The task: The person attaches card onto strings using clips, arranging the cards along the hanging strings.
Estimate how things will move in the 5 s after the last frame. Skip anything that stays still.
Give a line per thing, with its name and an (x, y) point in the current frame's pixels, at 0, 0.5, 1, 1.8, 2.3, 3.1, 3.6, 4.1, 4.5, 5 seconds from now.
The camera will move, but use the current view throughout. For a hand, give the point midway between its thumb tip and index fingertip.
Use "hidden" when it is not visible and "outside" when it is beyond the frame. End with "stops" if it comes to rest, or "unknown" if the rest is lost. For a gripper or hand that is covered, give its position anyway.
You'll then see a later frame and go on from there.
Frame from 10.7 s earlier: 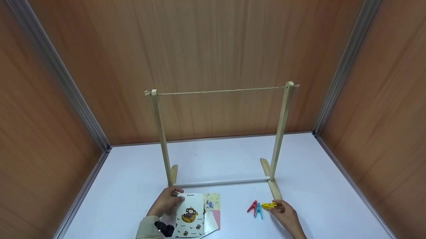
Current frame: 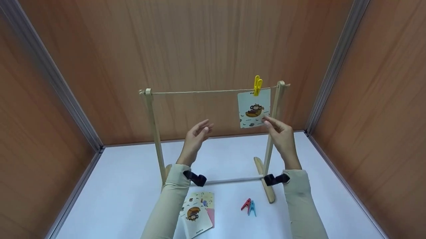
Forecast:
left hand: (205, 125) (195, 147) (191, 169) (184, 186) (182, 192) (182, 198) (183, 200) (184, 204) stops
right hand: (262, 120) (259, 144) (256, 167) (255, 189) (254, 199) (248, 209) stops

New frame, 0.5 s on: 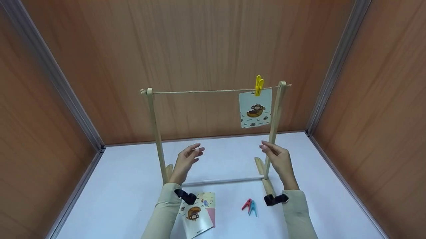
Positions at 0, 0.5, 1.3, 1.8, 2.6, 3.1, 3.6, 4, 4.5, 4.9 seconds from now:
left hand: (196, 147) (191, 168) (184, 186) (183, 192) (182, 198) (183, 199) (185, 204) stops
right hand: (259, 144) (256, 167) (255, 188) (255, 199) (249, 208) stops

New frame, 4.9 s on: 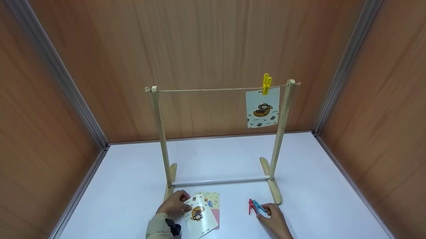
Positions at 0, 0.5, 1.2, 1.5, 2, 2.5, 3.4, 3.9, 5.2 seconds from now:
blue clip: (260, 206) (260, 207) (260, 206) (260, 205) (260, 206) (260, 207) (260, 205) (258, 196) (250, 159)
monkey picture card: (199, 215) (200, 215) (200, 213) (201, 213) (202, 212) (204, 209) (209, 201) (215, 190) (221, 156)
left hand: (187, 205) (187, 204) (188, 201) (189, 200) (190, 198) (193, 194) (198, 186) (204, 177) (208, 144)
right hand: (256, 212) (257, 209) (260, 207) (260, 205) (260, 204) (261, 204) (260, 200) (258, 191) (251, 155)

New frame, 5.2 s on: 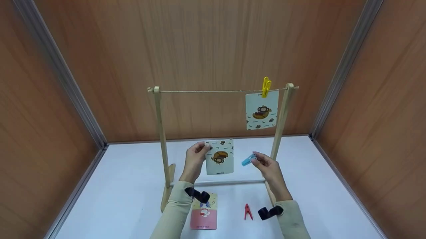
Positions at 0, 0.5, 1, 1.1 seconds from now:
blue clip: (248, 160) (249, 146) (247, 134) (247, 132)
monkey picture card: (220, 157) (223, 149) (224, 138) (225, 136)
left hand: (207, 145) (209, 136) (210, 124) (211, 122)
right hand: (249, 156) (250, 143) (250, 130) (250, 127)

